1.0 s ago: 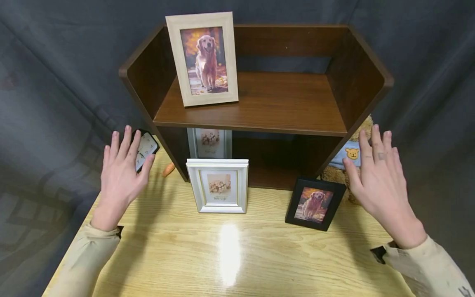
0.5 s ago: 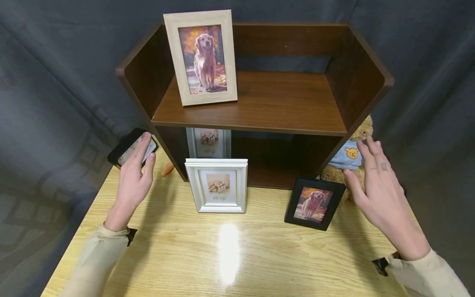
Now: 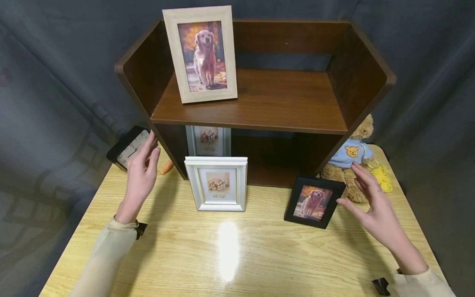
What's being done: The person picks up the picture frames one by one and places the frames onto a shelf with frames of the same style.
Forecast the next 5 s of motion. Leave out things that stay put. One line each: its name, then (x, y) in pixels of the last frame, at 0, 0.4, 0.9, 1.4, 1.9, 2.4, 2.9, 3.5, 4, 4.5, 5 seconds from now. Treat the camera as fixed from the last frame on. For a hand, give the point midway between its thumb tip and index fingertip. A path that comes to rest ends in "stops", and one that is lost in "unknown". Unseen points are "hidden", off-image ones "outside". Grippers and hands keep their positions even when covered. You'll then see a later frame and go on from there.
black picture frame with dog photo: (314, 202) (314, 202) (314, 202) (314, 202) (314, 202) (313, 203) (311, 205) (307, 206) (306, 205) (305, 208) (302, 207)
right hand: (348, 184) (345, 203) (340, 206) (344, 205) (344, 205) (344, 207) (340, 206) stops

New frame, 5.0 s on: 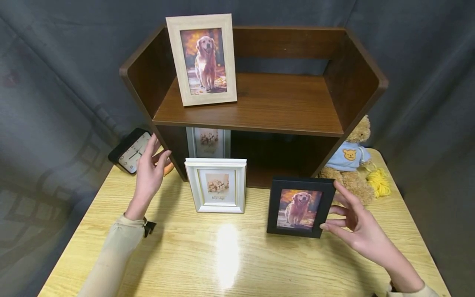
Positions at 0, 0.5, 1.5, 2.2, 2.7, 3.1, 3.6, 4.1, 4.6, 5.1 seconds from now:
black picture frame with dog photo: (300, 208) (301, 203) (299, 183) (301, 166) (306, 153) (309, 138) (313, 116) (308, 97) (301, 80) (294, 77)
right hand: (337, 208) (338, 204) (340, 180) (345, 165) (353, 154) (357, 139) (361, 116) (352, 94) (344, 75) (337, 66)

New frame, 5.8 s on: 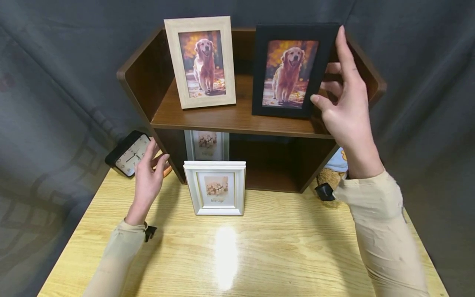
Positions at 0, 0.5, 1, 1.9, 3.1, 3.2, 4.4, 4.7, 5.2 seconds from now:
right hand: (330, 61) (330, 57) (329, 62) (330, 64) (305, 125) (302, 132) (259, 182) (254, 184) (246, 186)

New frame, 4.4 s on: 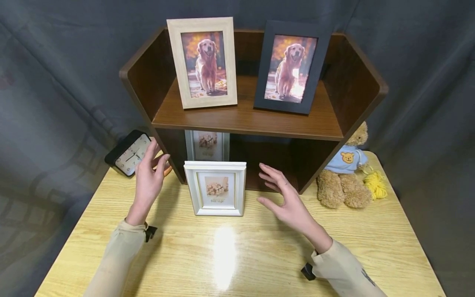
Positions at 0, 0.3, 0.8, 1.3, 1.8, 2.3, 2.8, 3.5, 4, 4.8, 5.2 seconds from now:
white picture frame with flower print: (216, 189) (216, 189) (216, 189) (216, 189) (216, 189) (216, 189) (217, 188) (218, 191) (226, 187) (248, 172) (257, 167)
right hand: (262, 184) (257, 187) (249, 189) (245, 189) (243, 188) (242, 189) (242, 189) (245, 189) (255, 185) (276, 171) (285, 163)

